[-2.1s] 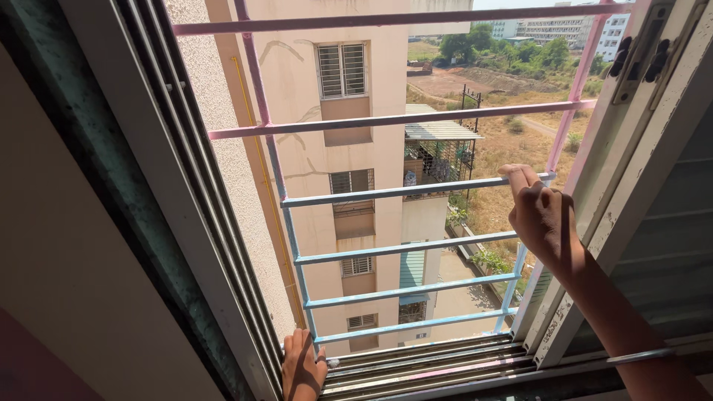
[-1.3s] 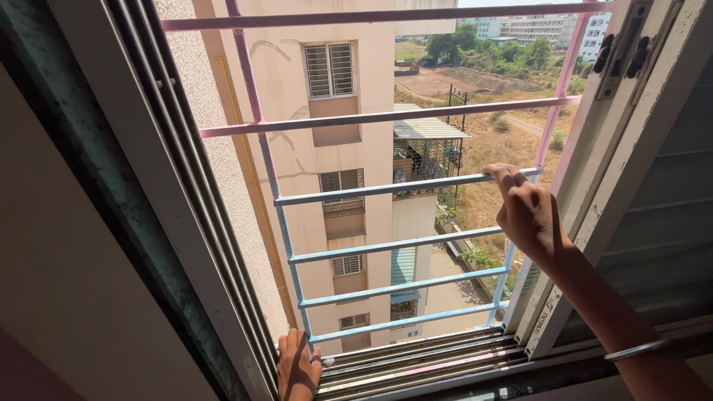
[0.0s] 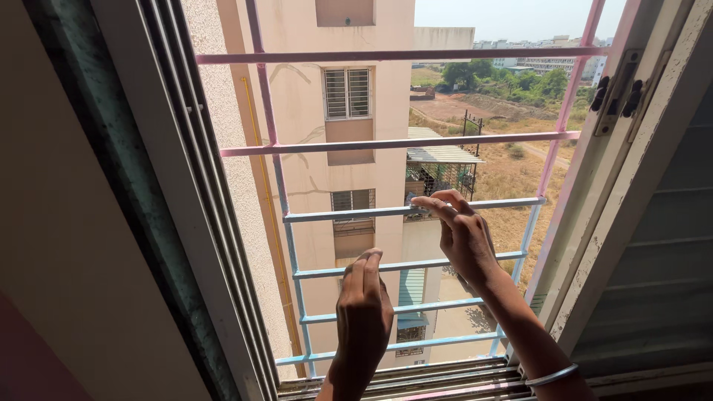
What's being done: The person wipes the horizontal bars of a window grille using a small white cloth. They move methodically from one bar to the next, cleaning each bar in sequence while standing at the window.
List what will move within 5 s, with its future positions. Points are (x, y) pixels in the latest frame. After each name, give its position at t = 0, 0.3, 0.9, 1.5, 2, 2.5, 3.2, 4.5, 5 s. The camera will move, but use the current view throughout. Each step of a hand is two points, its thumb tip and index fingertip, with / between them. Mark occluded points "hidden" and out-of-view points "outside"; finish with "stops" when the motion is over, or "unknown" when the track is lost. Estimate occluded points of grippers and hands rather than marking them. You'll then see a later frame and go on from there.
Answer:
small white cloth: (416, 205) (435, 210) (442, 196) (452, 202) (409, 204) (352, 205) (352, 209) (367, 211) (345, 207)
left hand: (380, 272)/(377, 250) (424, 208)/(432, 188) (423, 199)/(432, 187) (453, 212)/(446, 208) (412, 212)/(404, 202) (361, 209)/(354, 204) (335, 217)/(340, 206) (334, 217)/(342, 207) (347, 214)/(347, 202)
right hand: (438, 212)/(415, 199) (438, 220)/(429, 204) (485, 192)/(493, 201) (494, 185)/(494, 201) stops

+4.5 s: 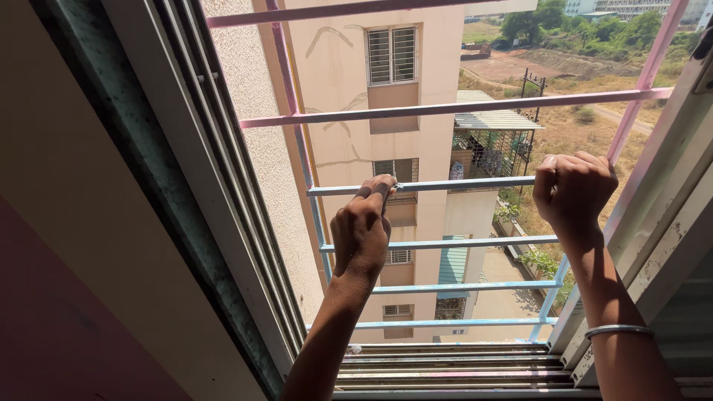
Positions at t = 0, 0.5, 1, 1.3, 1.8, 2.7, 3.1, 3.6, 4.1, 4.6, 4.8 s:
small white cloth: (396, 186) (372, 181) (423, 183) (437, 180) (514, 176) (507, 183) (488, 182) (408, 181) (395, 183) (392, 182) (357, 181)
left hand: (360, 192)/(368, 182) (374, 188)/(375, 176) (441, 196)/(435, 176) (453, 187)/(446, 168) (501, 194)/(503, 178) (488, 198)/(498, 177) (470, 204)/(481, 178) (420, 192)/(422, 172) (388, 190)/(395, 176) (374, 189)/(380, 181) (358, 192)/(364, 180)

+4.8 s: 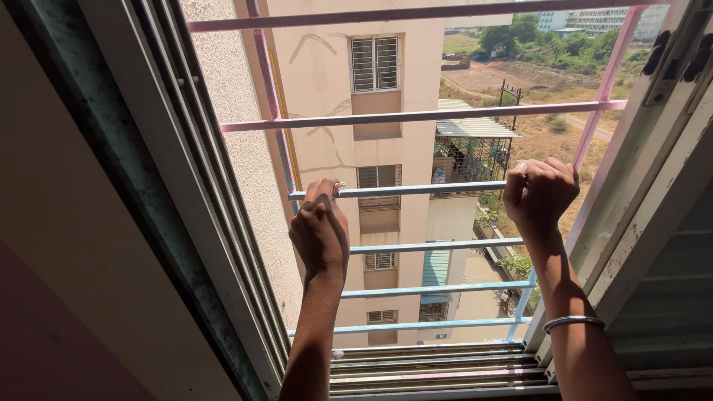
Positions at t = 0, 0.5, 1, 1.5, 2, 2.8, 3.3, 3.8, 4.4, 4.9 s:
small white cloth: (339, 186) (320, 191) (345, 192) (327, 189) (356, 193) (386, 183) (391, 182) (350, 182) (368, 185) (376, 184)
left hand: (340, 197)/(345, 185) (309, 202)/(312, 193) (333, 196)/(341, 185) (333, 194)/(336, 184) (329, 195)/(330, 184) (368, 192)/(366, 189) (382, 185)/(378, 181) (346, 186)/(345, 180) (359, 182)/(359, 178) (351, 186)/(349, 187)
right hand: (521, 166)/(518, 180) (523, 167)/(520, 182) (521, 167)/(518, 180) (523, 166)/(521, 182) (526, 168)/(522, 182) (521, 168)/(518, 183) (522, 164)/(517, 177) (522, 165)/(518, 177) (529, 168)/(523, 178) (539, 172)/(531, 184)

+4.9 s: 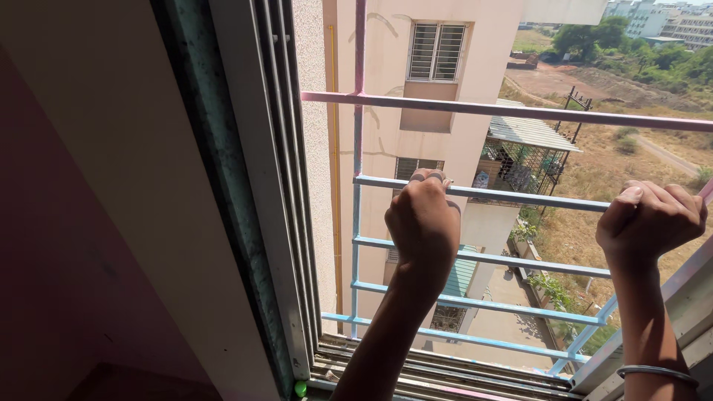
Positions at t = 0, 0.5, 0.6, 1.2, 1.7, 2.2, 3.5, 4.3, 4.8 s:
small white cloth: (448, 183) (428, 179) (407, 175) (516, 190) (545, 196) (576, 202) (443, 182) (390, 178) (408, 179)
left hand: (420, 180)/(417, 180) (417, 186)/(414, 183) (415, 179)/(414, 181) (487, 191)/(488, 190) (522, 216)/(522, 203) (548, 216)/(555, 204) (431, 179)/(440, 172) (387, 185)/(398, 177) (402, 183)/(414, 174)
right hand: (641, 200)/(624, 210) (635, 197)/(622, 208) (635, 194)/(620, 208) (630, 194)/(615, 203) (631, 191)/(614, 199) (626, 192)/(612, 203) stops

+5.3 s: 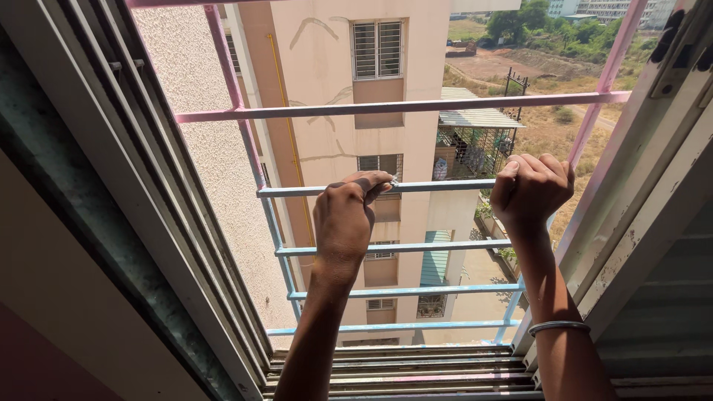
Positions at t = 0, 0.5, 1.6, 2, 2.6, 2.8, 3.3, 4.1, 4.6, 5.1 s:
small white cloth: (393, 180) (472, 178) (401, 179) (424, 177) (371, 184) (390, 183) (265, 189) (509, 174) (536, 217) (525, 238)
left hand: (378, 184)/(384, 177) (441, 189)/(456, 177) (392, 185)/(396, 173) (264, 191)/(261, 182) (272, 218)/(288, 239) (272, 219)/(289, 240) (278, 221)/(293, 236) (267, 220)/(282, 243) stops
right hand: (513, 164)/(509, 175) (512, 163)/(507, 168) (404, 200)/(399, 151) (425, 194)/(410, 174) (403, 216)/(395, 178) (389, 201)/(386, 167) (301, 208)/(294, 177) (528, 205)/(519, 175) (536, 254)/(536, 213) (516, 271)/(513, 235)

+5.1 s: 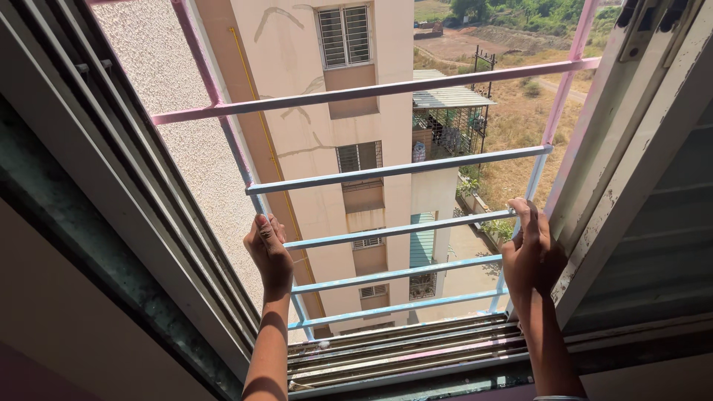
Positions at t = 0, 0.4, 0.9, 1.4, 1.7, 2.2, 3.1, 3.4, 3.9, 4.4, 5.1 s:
small white cloth: (511, 208) (488, 212) (497, 211) (374, 228) (349, 232) (276, 241) (386, 228) (432, 219) (447, 218) (500, 208) (468, 211)
left hand: (258, 216)/(276, 238) (256, 217)/(275, 237) (247, 214)/(276, 235) (257, 205)/(278, 235) (258, 204)/(279, 233) (254, 205)/(284, 212) (253, 208)/(273, 226) (250, 208)/(268, 229) (245, 211)/(264, 231) (248, 211)/(262, 232) (249, 212)/(267, 230)
right hand: (506, 240)/(501, 207) (505, 239)/(497, 203) (493, 228)/(484, 199) (386, 238)/(377, 210) (348, 251)/(338, 225) (303, 257)/(294, 237) (390, 245)/(388, 220) (430, 237)/(418, 214) (486, 228)/(470, 209) (496, 232)/(486, 201) (501, 232)/(485, 205)

